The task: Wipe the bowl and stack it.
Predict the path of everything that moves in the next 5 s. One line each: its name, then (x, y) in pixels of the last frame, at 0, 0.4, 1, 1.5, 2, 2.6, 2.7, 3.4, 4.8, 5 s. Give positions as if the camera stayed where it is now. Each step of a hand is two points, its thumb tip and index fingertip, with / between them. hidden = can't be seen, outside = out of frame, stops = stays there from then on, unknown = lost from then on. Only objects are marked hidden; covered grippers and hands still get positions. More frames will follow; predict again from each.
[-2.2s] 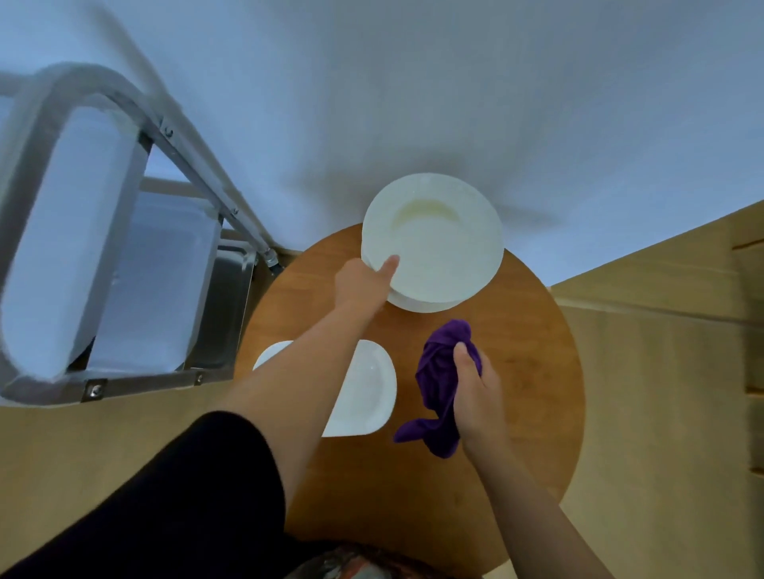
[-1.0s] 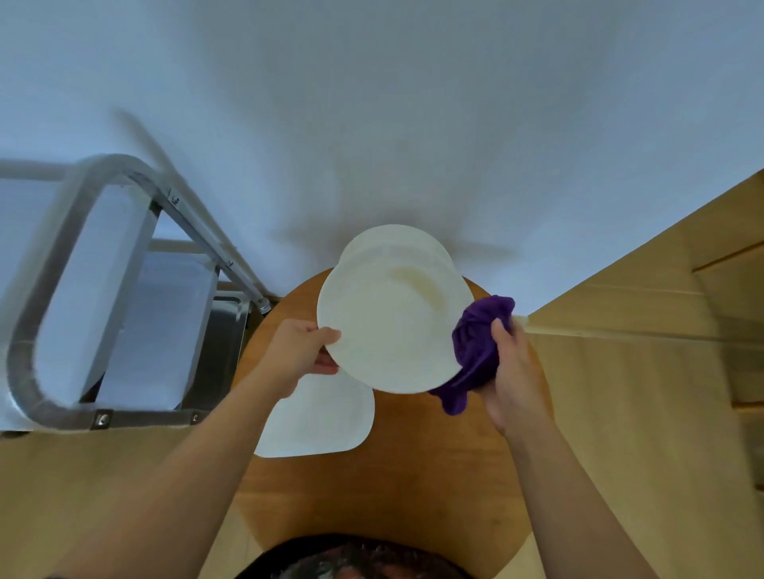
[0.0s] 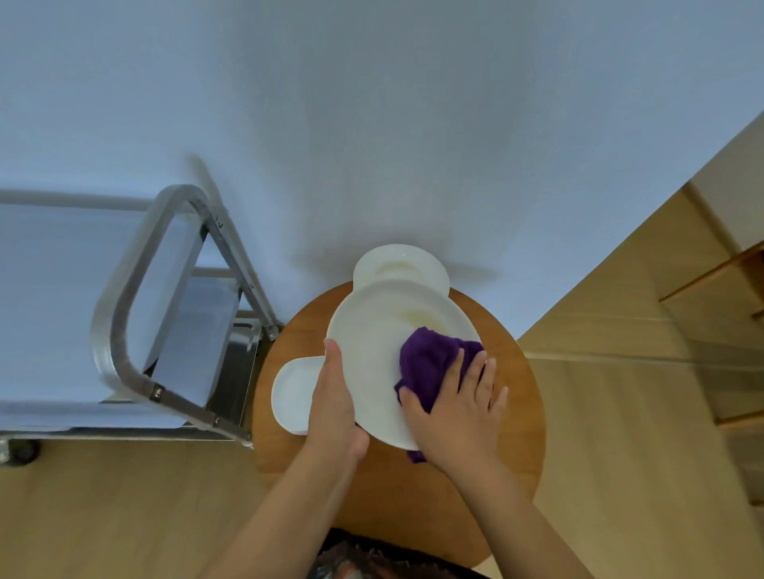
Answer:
purple cloth: (432, 370) (486, 353) (470, 373) (454, 392) (426, 386) (403, 362) (388, 370) (491, 378) (530, 377) (531, 377)
round white shallow bowl: (402, 363) (442, 401) (414, 364) (413, 376) (456, 388) (401, 320) (395, 323) (413, 301) (451, 412) (452, 392)
left hand: (332, 337)/(354, 337) (372, 351)/(392, 352) (336, 323)/(360, 334) (348, 304)/(375, 314) (392, 307)/(406, 331) (328, 264)/(351, 274) (336, 269)/(358, 286) (305, 265)/(360, 269) (406, 304)/(434, 317) (382, 295)/(414, 312)
right hand: (409, 379)/(467, 343) (419, 313)/(482, 301) unknown

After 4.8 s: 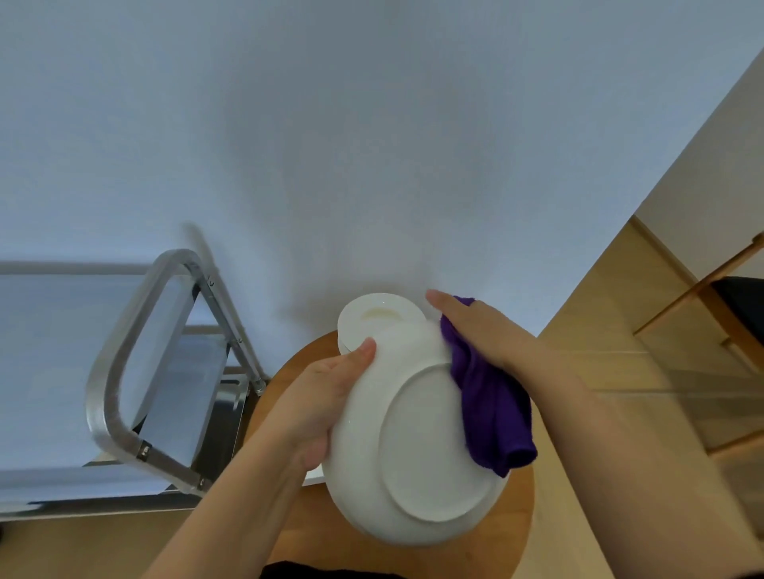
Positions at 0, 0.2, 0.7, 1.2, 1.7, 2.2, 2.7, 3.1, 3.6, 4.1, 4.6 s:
purple cloth: (489, 400) (495, 403) (475, 413) (522, 402) (508, 432) (425, 393) (450, 420) (466, 440) (483, 470) (444, 382) (459, 481)
round white shallow bowl: (418, 432) (419, 417) (415, 392) (429, 436) (424, 414) (385, 355) (393, 358) (403, 385) (406, 402) (405, 433) (427, 473)
left hand: (374, 339)/(401, 350) (355, 334)/(385, 348) (349, 328)/(375, 339) (371, 350)/(400, 354) (379, 344)/(400, 338) (399, 342)/(415, 343) (424, 350)/(436, 359) (451, 422)/(442, 393) (347, 363)/(314, 344) (352, 384)/(367, 398) (384, 428)/(394, 438)
right hand: (429, 285)/(427, 331) (467, 290)/(462, 335) (457, 330)/(462, 355) (435, 339)/(445, 364) (463, 351)/(444, 351) (429, 360)/(415, 334) (405, 304)/(397, 285) (467, 310)/(415, 347) (465, 392)/(460, 383) (428, 382)/(430, 359) (426, 486)/(418, 473)

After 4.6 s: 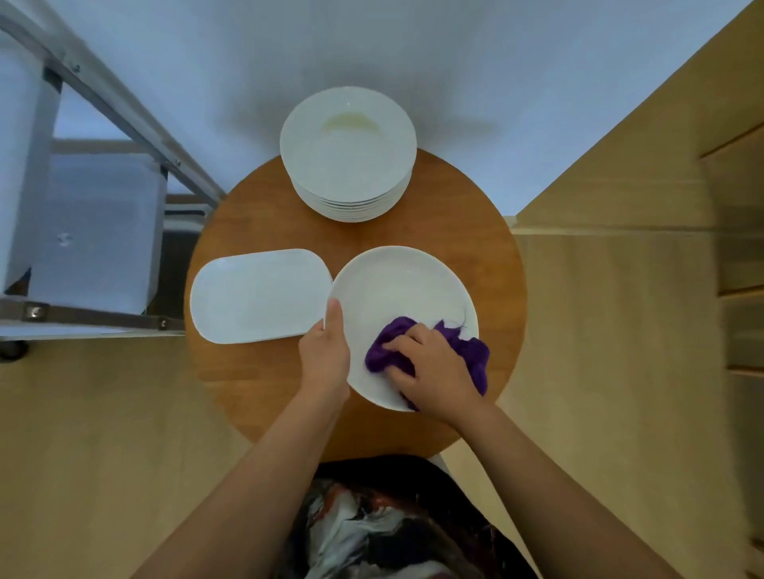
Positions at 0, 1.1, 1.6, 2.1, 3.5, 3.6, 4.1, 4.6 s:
purple cloth: (427, 356) (442, 308) (384, 217) (396, 214) (368, 266) (360, 257) (259, 238) (272, 312)
round white shallow bowl: (402, 327) (421, 308) (426, 328) stops
round white shallow bowl: (349, 143) (349, 143) (347, 142) (342, 138) (257, 277) (248, 276) (288, 296) (253, 257)
left hand: (333, 294)/(351, 304) (381, 297)/(364, 291) (312, 168)/(309, 198) (298, 174)/(301, 178) (90, 200)/(154, 223) (82, 200)/(146, 213) (114, 199)/(172, 215) (47, 161)/(170, 197)
right hand: (385, 360)/(379, 343) (434, 271)/(435, 270) (372, 178)/(371, 182) (390, 173)/(386, 181) (268, 251)/(323, 170) (272, 244)/(313, 163) (125, 274)/(143, 192) (236, 412)/(215, 342)

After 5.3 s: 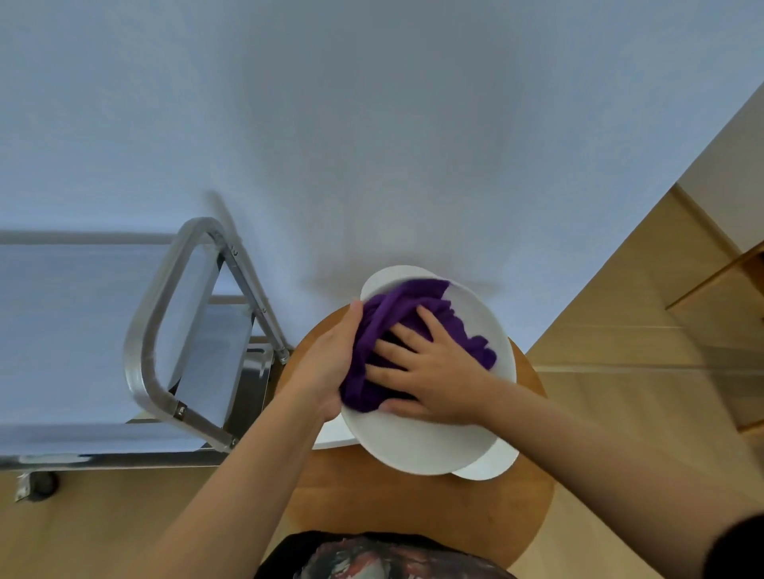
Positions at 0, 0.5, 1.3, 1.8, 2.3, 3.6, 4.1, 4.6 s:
purple cloth: (406, 334) (446, 350) (475, 385) (486, 323) (401, 342) (480, 301) (459, 309) (480, 294)
round white shallow bowl: (429, 376) (401, 338) (398, 327) (357, 324) (373, 364) (422, 335) (404, 286) (429, 314)
left hand: (355, 298)/(385, 321) (322, 280)/(344, 298) (321, 312)/(363, 322) (324, 275)/(316, 318) (371, 300)/(353, 337) (361, 270)/(388, 284) (382, 265)/(384, 265) (422, 302)/(428, 294)
right hand: (379, 397)/(367, 369) (410, 384)/(411, 324) (434, 345)/(434, 296) (484, 301)/(477, 279) (393, 378)/(379, 270) (465, 270)/(455, 249) (471, 278)/(472, 278) (472, 252)/(474, 253)

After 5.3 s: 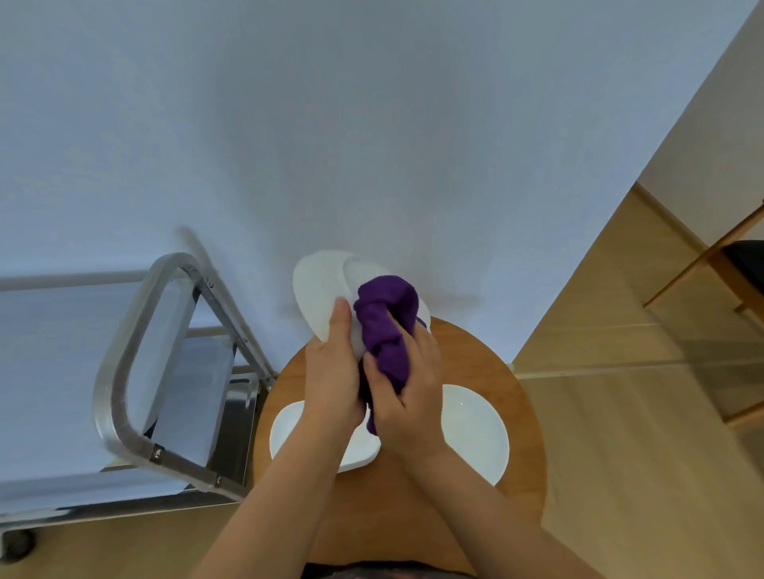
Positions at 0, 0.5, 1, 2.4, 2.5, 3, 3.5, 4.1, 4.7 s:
purple cloth: (387, 328) (408, 350) (450, 357) (527, 467) (522, 463) (510, 437) (454, 387) (428, 357) (439, 375)
round white shallow bowl: (352, 308) (376, 333) (404, 380) (458, 449) (455, 448) (450, 452) (458, 462) stops
left hand: (340, 297)/(367, 313) (368, 294)/(391, 317) (396, 347)/(407, 357) (411, 460)/(410, 461) (407, 462)/(406, 463) (405, 471)/(406, 466) (372, 348)/(376, 365) (352, 340)/(355, 345) (352, 349)/(356, 353)
right hand: (369, 346)/(378, 309) (385, 355)/(396, 301) (440, 302)/(437, 304) (508, 441)/(508, 426) (504, 440)/(505, 423) (498, 430)/(504, 415) (447, 381)/(453, 363) (423, 339)/(432, 329) (430, 349)/(439, 338)

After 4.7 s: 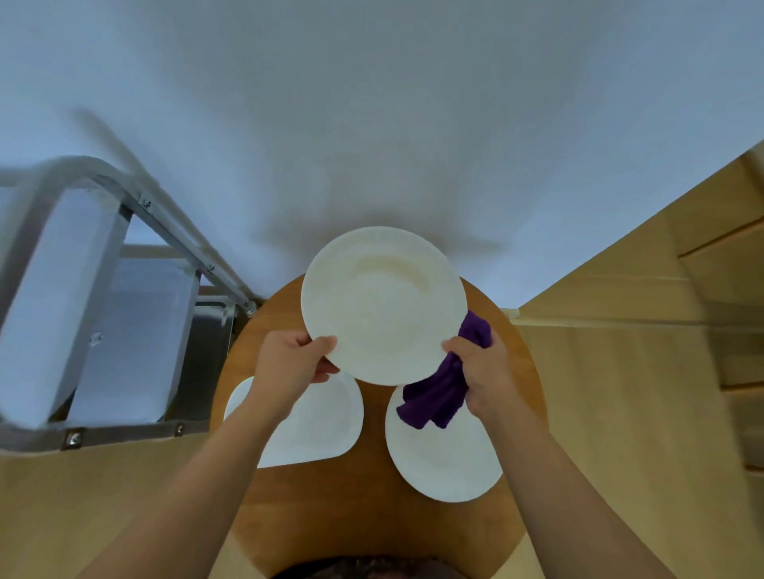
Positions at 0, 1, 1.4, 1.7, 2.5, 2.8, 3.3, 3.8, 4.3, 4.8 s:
purple cloth: (445, 380) (456, 452) (493, 425) (428, 459) (476, 524) (398, 531) (469, 438) (361, 440) (475, 539) (350, 340)
round white shallow bowl: (383, 306) (379, 401) (410, 418) (415, 400) (366, 366) (410, 374) (380, 351) (380, 330) (377, 350) (339, 373)
left hand: (330, 334)/(335, 342) (232, 407)/(278, 423) (262, 418)/(324, 425) (255, 391)/(315, 400) (232, 343)/(287, 347) (278, 358)/(331, 382) (196, 331)/(272, 341) (266, 305)/(325, 332) (198, 332)/(283, 343) (252, 299)/(206, 392)
right hand: (438, 342)/(452, 327) (373, 496)/(443, 374) (384, 369)/(475, 317) (283, 454)/(319, 340) (506, 461)/(451, 419) outside/(260, 493) (368, 436)/(396, 316) (341, 476)/(326, 422) (462, 459)/(443, 374) (298, 434)/(348, 239)

